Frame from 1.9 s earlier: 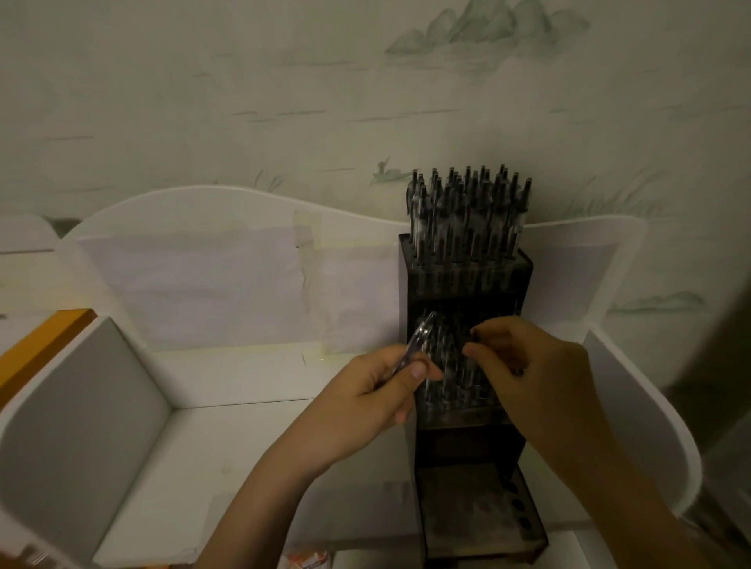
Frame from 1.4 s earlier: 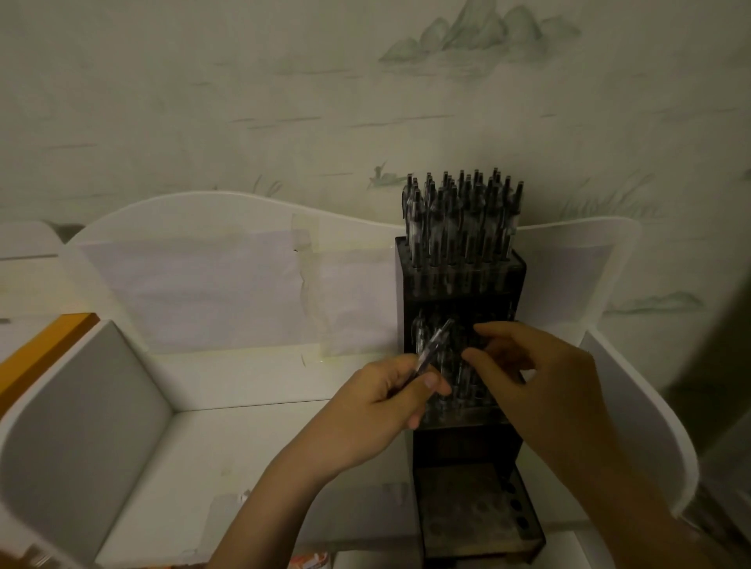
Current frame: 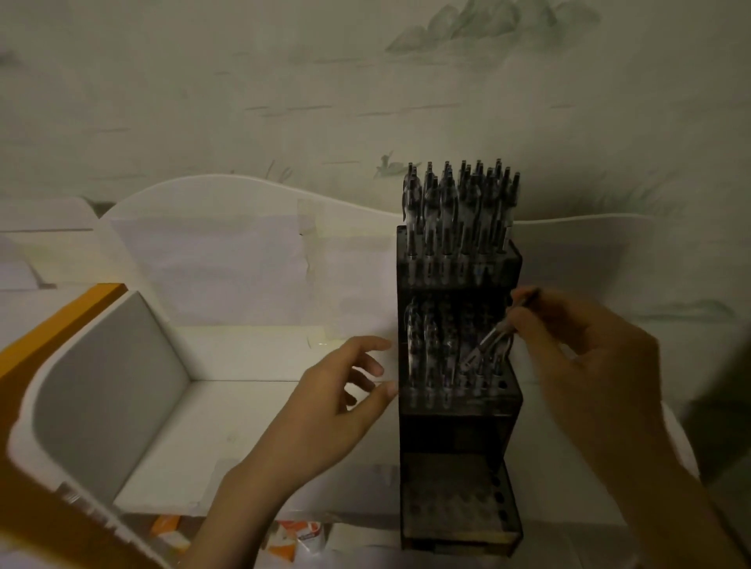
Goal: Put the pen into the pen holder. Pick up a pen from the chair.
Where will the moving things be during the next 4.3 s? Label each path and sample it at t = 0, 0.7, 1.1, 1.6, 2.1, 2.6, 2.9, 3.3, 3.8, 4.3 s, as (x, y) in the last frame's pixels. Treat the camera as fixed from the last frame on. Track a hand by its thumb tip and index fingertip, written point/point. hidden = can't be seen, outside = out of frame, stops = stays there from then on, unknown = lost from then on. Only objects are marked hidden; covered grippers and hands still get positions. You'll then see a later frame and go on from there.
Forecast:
black and clear gel pen: (498, 333) (475, 361) hidden hidden hidden hidden hidden hidden hidden hidden
bunch of black gel pens: hidden hidden hidden (3, 393) (3, 393) (3, 393) (3, 393) (3, 393) (14, 381) (7, 377)
left hand: (396, 379)/(396, 340) (402, 393)/(395, 342) (348, 402)/(337, 345) outside outside outside outside outside (7, 376)/(6, 375) outside
right hand: (517, 313)/(515, 293) (470, 346)/(474, 336) (412, 377)/(420, 317) outside outside outside outside outside outside outside

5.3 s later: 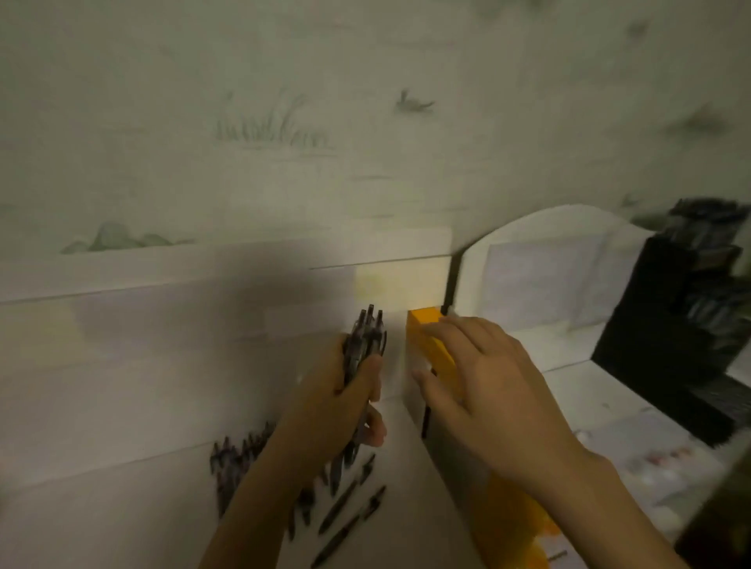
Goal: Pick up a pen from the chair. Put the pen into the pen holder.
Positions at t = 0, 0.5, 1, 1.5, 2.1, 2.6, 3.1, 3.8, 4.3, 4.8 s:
bunch of black gel pens: (359, 370) outside outside outside (750, 297) outside outside outside (742, 314) (738, 310)
left hand: (394, 350)/(386, 365) outside outside outside outside outside outside outside outside outside
right hand: (430, 367)/(433, 323) outside outside outside outside outside outside outside outside outside

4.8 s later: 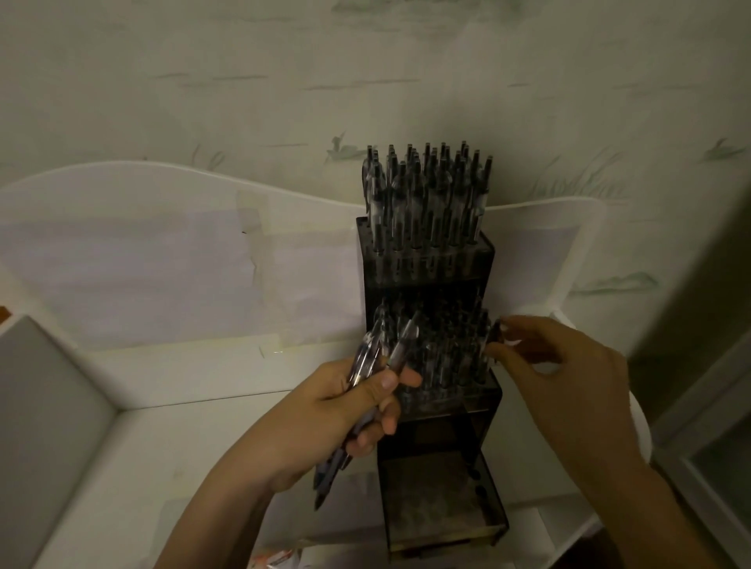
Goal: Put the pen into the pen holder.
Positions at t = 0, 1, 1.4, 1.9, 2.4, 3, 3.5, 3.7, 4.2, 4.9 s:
bunch of black gel pens: (372, 378) (304, 425) (293, 424) (316, 426) (334, 423) (378, 420) hidden hidden hidden hidden
black and clear gel pen: hidden (399, 447) (392, 453) (389, 476) (390, 479) (390, 479) hidden hidden hidden hidden
black and clear gel pen: hidden hidden hidden hidden hidden (402, 416) (404, 437) (399, 438) (395, 459) hidden
black and clear gel pen: hidden hidden hidden hidden hidden hidden (324, 398) (327, 398) (332, 401) (381, 419)
left hand: (394, 374)/(419, 382) (325, 415)/(342, 417) (315, 411)/(335, 417) (327, 432)/(348, 434) (350, 430)/(365, 428) (391, 429)/(395, 454) (335, 405)/(350, 419) (337, 407)/(349, 424) (338, 414)/(353, 427) (375, 435)/(393, 442)
right hand: (494, 343)/(502, 325) (412, 443)/(416, 425) (404, 452)/(405, 435) (394, 471)/(396, 466) (417, 471)/(415, 452) (418, 417)/(414, 407) (413, 425)/(414, 408) (413, 432)/(408, 414) (402, 448)/(401, 441) (403, 414)/(396, 390)

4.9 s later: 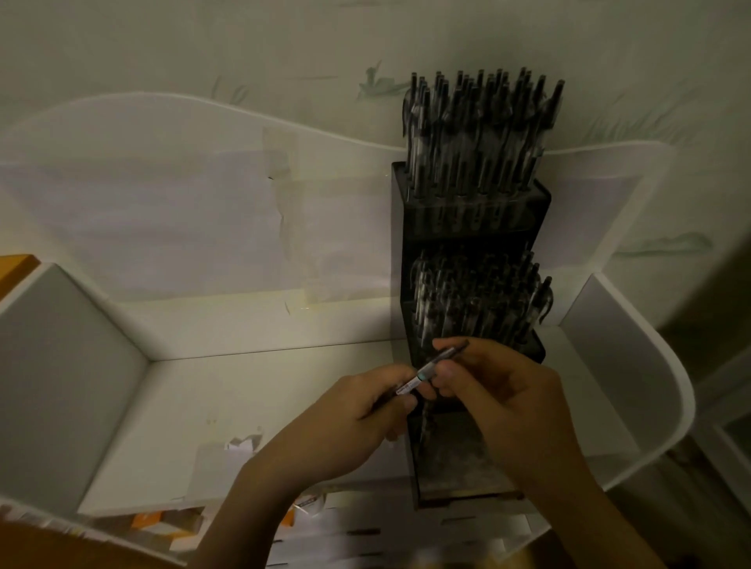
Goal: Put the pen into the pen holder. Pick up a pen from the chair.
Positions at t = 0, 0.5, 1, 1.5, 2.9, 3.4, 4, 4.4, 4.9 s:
black and clear gel pen: (420, 375) (469, 393) (442, 416) hidden hidden hidden hidden hidden hidden
left hand: (412, 391)/(431, 399) (381, 370)/(396, 364) (386, 373)/(398, 368) (387, 383)/(394, 355) outside outside outside outside outside
right hand: (444, 371)/(437, 347) (480, 382)/(478, 370) (449, 408)/(449, 406) (451, 409)/(456, 371) outside outside outside outside outside

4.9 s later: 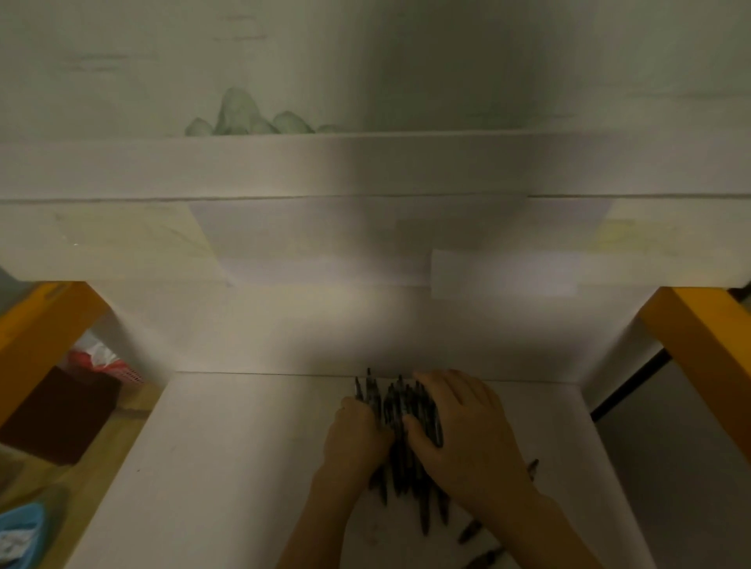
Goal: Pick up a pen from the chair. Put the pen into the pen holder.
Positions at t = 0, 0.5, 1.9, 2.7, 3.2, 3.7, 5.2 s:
bunch of black gel pens: (373, 420) (383, 419) hidden outside outside outside outside

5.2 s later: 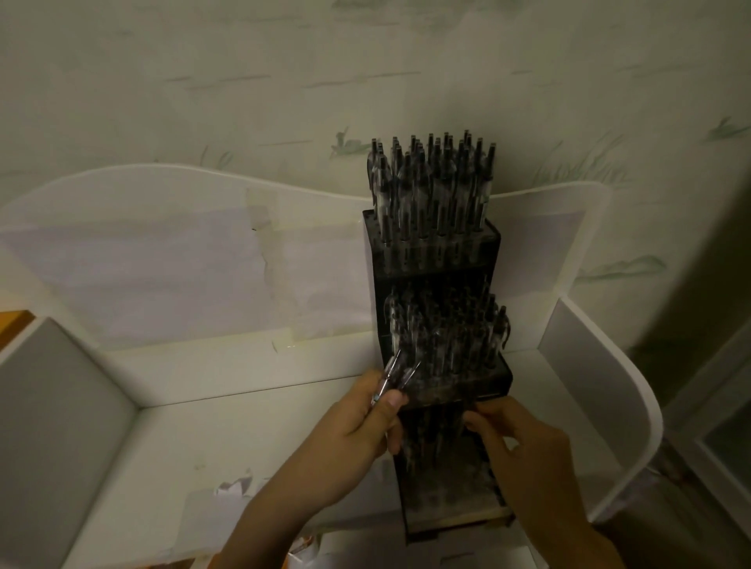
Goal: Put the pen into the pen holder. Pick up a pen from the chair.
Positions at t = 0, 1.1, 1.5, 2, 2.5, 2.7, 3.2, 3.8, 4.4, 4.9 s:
black and clear gel pen: hidden (498, 410) (473, 433) hidden hidden hidden hidden hidden hidden hidden
black and clear gel pen: hidden (408, 402) (410, 403) (459, 420) (507, 420) (493, 433) (488, 440) hidden hidden hidden
left hand: (398, 391)/(411, 398) (420, 401)/(441, 404) (418, 410)/(437, 426) (466, 431)/(477, 448) (424, 412)/(429, 372) (420, 418)/(423, 378) (416, 431)/(421, 401) (373, 474)/(362, 413) outside outside
right hand: (465, 420)/(468, 420) (512, 393)/(506, 380) (472, 427)/(474, 408) (476, 409)/(475, 390) (514, 411)/(515, 392) (494, 419)/(496, 404) (483, 423)/(487, 422) (451, 453)/(466, 431) outside outside

